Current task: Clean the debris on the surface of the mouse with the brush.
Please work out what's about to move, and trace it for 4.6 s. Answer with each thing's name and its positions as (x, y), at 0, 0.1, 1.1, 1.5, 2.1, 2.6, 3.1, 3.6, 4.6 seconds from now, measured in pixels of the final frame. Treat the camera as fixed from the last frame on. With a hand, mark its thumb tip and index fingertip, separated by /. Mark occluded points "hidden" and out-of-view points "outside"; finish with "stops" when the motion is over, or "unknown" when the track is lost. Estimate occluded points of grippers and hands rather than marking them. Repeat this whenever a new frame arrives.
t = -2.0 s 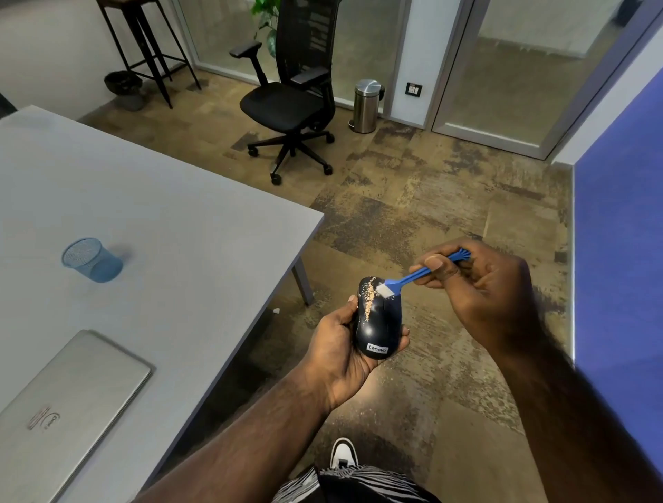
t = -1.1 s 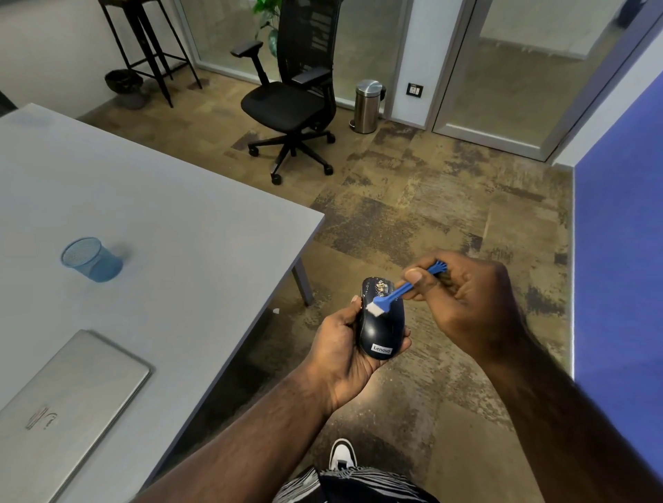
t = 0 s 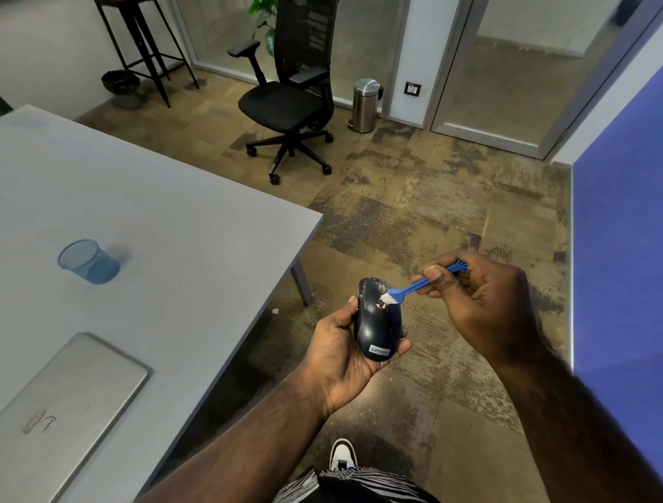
small blue brush with white bristles: (423, 282) (420, 288) (420, 291) (427, 285) (429, 295) (415, 306) (430, 286) (428, 288) (400, 301)
right hand: (434, 263)/(424, 259) (429, 270)/(418, 269) (430, 274)/(418, 273) (436, 271)/(425, 268) (436, 277)/(426, 276) (426, 287)/(416, 287) (444, 273)/(432, 269) (441, 268)/(430, 269) (409, 284)/(400, 283)

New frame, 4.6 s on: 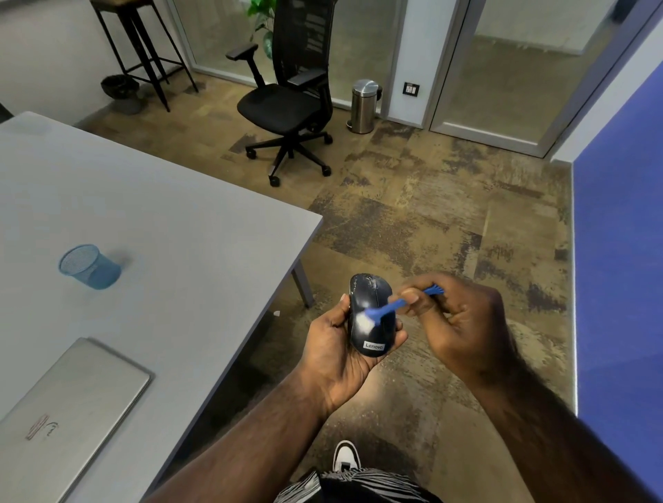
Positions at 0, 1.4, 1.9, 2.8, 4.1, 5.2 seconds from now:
small blue brush with white bristles: (400, 304) (421, 282) (421, 279) (411, 296) (406, 296) (394, 323)
left hand: (351, 293)/(391, 297) (360, 298)/(395, 306) (360, 299)/(394, 305) (355, 300)/(393, 307) (354, 294)/(386, 296) (368, 297)/(386, 297)
right hand: (409, 287)/(400, 286) (429, 260)/(418, 263) (429, 256)/(419, 258) (417, 275)/(406, 272) (415, 284)/(403, 281) (398, 307)/(389, 306)

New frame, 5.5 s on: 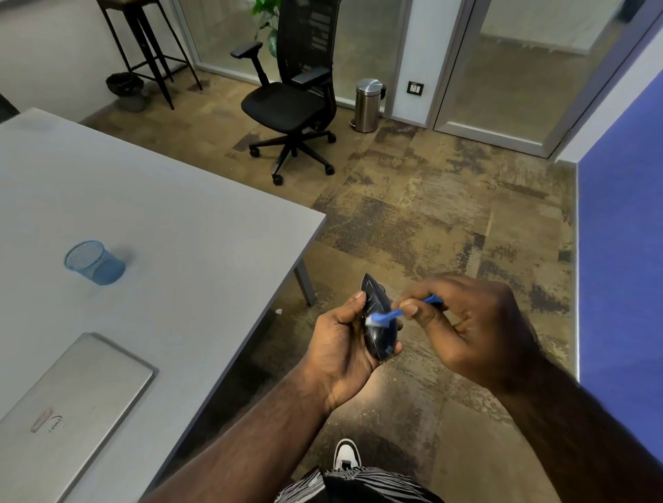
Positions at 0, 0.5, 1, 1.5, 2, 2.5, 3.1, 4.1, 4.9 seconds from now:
black Lenovo computer mouse: (378, 316) (365, 310) (363, 307) (360, 305) (375, 311) (376, 317) (380, 321) (371, 315) (375, 320)
small blue brush with white bristles: (402, 311) (399, 338) (422, 310) (411, 328) (420, 277) (404, 282) (403, 286) (414, 322) (422, 275)
left hand: (371, 295)/(391, 297) (351, 284)/(388, 290) (351, 281)/(383, 285) (347, 283)/(385, 284) (358, 284)/(398, 291) (355, 290)/(394, 294) (366, 295)/(401, 300) (352, 291)/(393, 297) (360, 293)/(403, 299)
right hand: (410, 300)/(400, 296) (407, 323)/(398, 322) (432, 300)/(423, 298) (419, 309)/(410, 310) (432, 266)/(425, 263) (414, 265)/(406, 263) (409, 267)/(401, 267) (426, 303)/(414, 303) (435, 266)/(424, 260)

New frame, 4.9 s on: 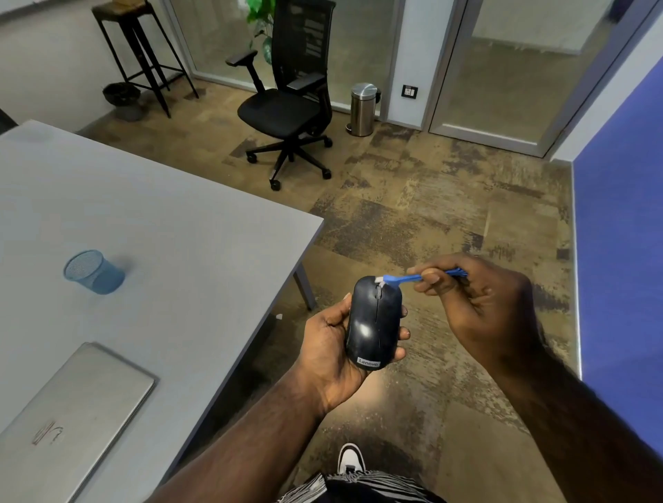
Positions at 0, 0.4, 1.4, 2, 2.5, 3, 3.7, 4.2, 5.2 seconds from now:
small blue brush with white bristles: (418, 277) (419, 278) (434, 273) (393, 342) (399, 322) (386, 331) (414, 305) (424, 292) (415, 286)
left hand: (358, 296)/(401, 301) (358, 297)/(399, 303) (352, 297)/(395, 300) (347, 290)/(384, 292) (346, 291)/(382, 293) (351, 287)/(386, 294) (357, 297)/(393, 302) (347, 291)/(385, 290) (358, 298)/(399, 300)
right hand: (431, 268)/(420, 262) (427, 261)/(419, 256) (445, 260)/(435, 256) (400, 322)/(390, 322) (407, 312)/(395, 306) (396, 319)/(385, 314) (428, 290)/(418, 288) (438, 283)/(428, 278) (427, 273)/(417, 267)

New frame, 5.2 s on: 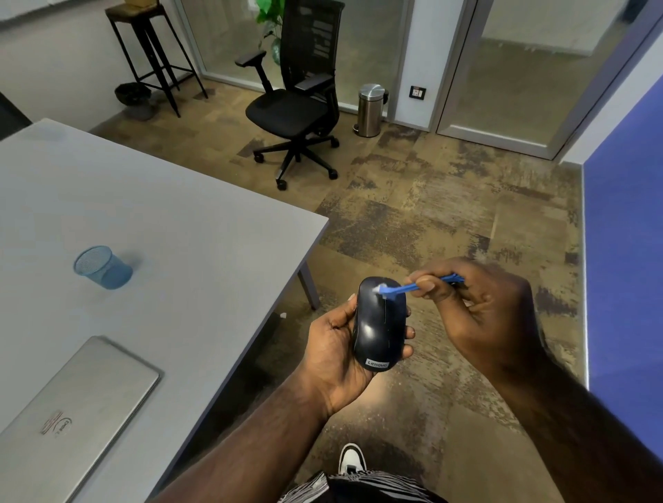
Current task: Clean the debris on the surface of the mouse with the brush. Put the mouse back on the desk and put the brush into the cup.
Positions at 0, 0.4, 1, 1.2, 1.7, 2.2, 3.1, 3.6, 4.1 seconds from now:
black Lenovo computer mouse: (379, 324) (370, 320) (348, 309) (312, 310) (201, 317) (164, 289) (173, 285) stops
small blue brush with white bristles: (416, 285) (422, 305) (401, 326) (409, 269) (269, 274) (189, 266) (189, 271) (186, 260) (123, 245)
left hand: (360, 296)/(401, 300) (352, 296)/(388, 298) (330, 289)/(369, 290) (289, 292)/(322, 286) (196, 309)/(210, 303) (162, 291)/(168, 288) (173, 287)/(175, 292) (160, 299)/(162, 303) (62, 355)/(63, 346)
right hand: (428, 272)/(419, 266) (433, 285)/(423, 285) (410, 313)/(398, 314) (433, 263)/(418, 263) (272, 289)/(260, 283) (187, 274)/(183, 277) (190, 275)/(190, 280) (189, 265)/(187, 268) (128, 241)/(127, 241)

